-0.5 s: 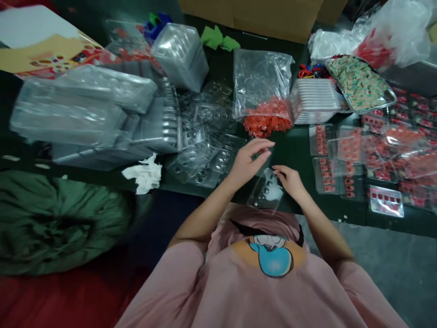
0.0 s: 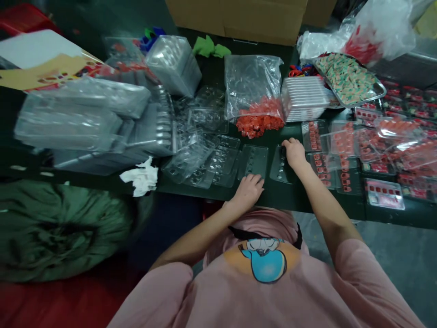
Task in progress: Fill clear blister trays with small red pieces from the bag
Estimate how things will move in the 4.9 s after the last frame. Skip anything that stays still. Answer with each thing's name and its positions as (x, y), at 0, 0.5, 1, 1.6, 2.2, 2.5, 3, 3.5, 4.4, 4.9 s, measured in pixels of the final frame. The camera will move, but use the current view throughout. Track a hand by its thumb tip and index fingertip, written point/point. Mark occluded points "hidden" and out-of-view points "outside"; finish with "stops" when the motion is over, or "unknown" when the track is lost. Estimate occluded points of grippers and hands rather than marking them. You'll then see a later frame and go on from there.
left hand: (263, 188)/(265, 183) (265, 187)/(267, 180) (258, 146)/(257, 140) (274, 140)/(274, 135) (279, 148)/(283, 148) (277, 149)/(281, 149) (280, 154)/(281, 156) (275, 133)/(272, 138) (252, 152)/(255, 150) (254, 157)/(256, 158)
right hand: (287, 147)/(282, 146) (264, 136)/(260, 131) (263, 143)/(262, 140) (284, 141)/(279, 133) (290, 141)/(286, 135) (286, 137)/(283, 133) (275, 134)/(274, 131) (274, 141)/(273, 137) (278, 147)/(277, 145) (275, 147)/(273, 145)

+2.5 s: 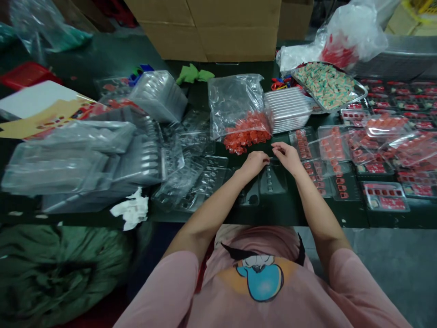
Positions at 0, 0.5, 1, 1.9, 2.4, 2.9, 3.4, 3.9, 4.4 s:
small red plastic piece: hidden hidden hidden hidden hidden hidden (257, 155) (259, 162) (256, 171)
left hand: (267, 163)/(271, 162) (271, 168)/(273, 170) (261, 149)/(259, 154) (242, 170)/(245, 167) (245, 175)/(247, 175) (245, 175)/(247, 175) (255, 157)/(254, 151) (255, 166)/(252, 157) (252, 177)/(251, 170)
right hand: (274, 151)/(270, 147) (264, 148)/(263, 144) (261, 157)/(260, 153) (266, 163)/(265, 161) (264, 162)/(262, 161) (256, 146)/(254, 143) (256, 158)/(255, 156) (258, 168)/(253, 160) (256, 176)/(251, 173)

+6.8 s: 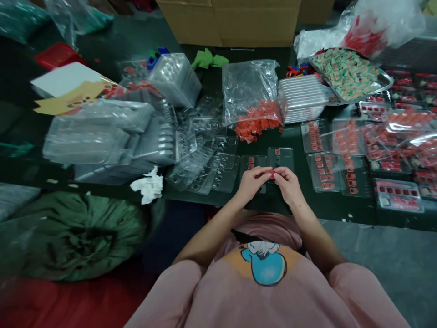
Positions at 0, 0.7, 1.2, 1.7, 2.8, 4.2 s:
left hand: (270, 174)/(272, 169) (269, 178)/(272, 175) (277, 158)/(280, 154) (280, 158)/(282, 160) (251, 145)/(251, 141) (247, 170)/(248, 170)
right hand: (274, 174)/(274, 172) (274, 179)/(271, 177) (287, 172)/(285, 172) (287, 173)/(285, 173) (261, 145)/(259, 140) (276, 166)/(273, 166)

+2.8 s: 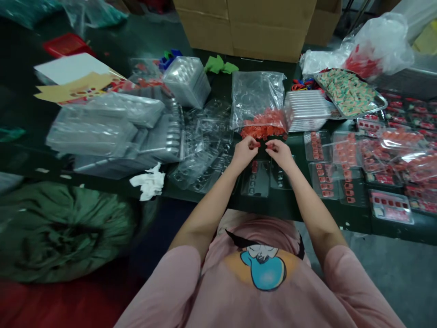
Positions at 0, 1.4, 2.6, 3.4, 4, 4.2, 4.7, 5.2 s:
left hand: (257, 149)/(258, 146) (253, 173)/(254, 173) (257, 176)/(260, 177) (278, 179)/(278, 171) (276, 191)/(280, 186) (278, 200)/(283, 194) (288, 182)/(289, 177) (281, 175)/(285, 168)
right hand: (267, 150)/(265, 145) (279, 171)/(276, 171) (257, 150)/(256, 146) (281, 181)/(279, 176) (276, 196)/(281, 196) (279, 197)/(282, 199) (288, 184)/(289, 183) (293, 181)/(294, 181)

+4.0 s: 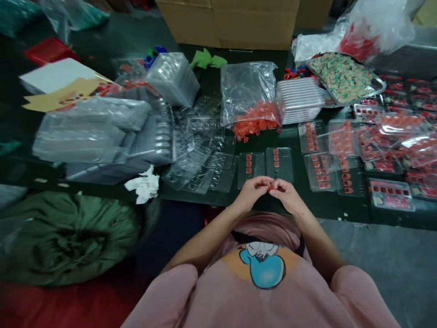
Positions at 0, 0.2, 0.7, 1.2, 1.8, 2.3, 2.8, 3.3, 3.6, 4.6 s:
left hand: (270, 187)/(274, 182) (272, 196)/(277, 190) (281, 177)/(283, 172) (274, 170)/(278, 162) (279, 171)/(281, 169) (280, 173)/(279, 174) (279, 172)/(279, 175) (277, 174)/(282, 171) (275, 175)/(279, 172) (255, 173)/(258, 166)
right hand: (269, 191)/(275, 191) (272, 193)/(277, 195) (281, 179)/(283, 178) (286, 175)/(288, 175) (287, 177)/(287, 177) (286, 178)/(286, 178) (286, 179)/(285, 177) (282, 183)/(279, 181) (283, 182)/(278, 181) (258, 173)/(259, 170)

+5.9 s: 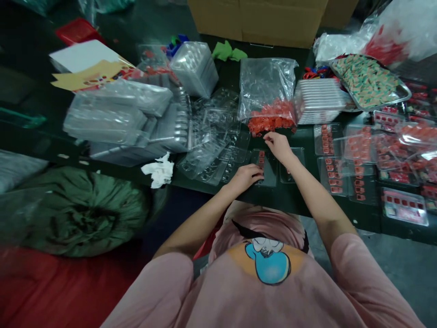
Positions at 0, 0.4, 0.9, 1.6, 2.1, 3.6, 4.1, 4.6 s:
left hand: (263, 177)/(264, 175) (262, 175)/(265, 175) (264, 179)/(267, 173) (259, 176)/(259, 179) (263, 169)/(264, 171) (282, 176)/(285, 175) (281, 160)/(282, 160) (260, 149)/(262, 147)
right hand: (266, 143)/(262, 140) (260, 136)/(256, 134) (239, 113)/(232, 114) (248, 125)/(244, 127) (256, 137)/(252, 135) (289, 180)/(288, 178) (296, 143)/(292, 139) (290, 141)/(287, 137)

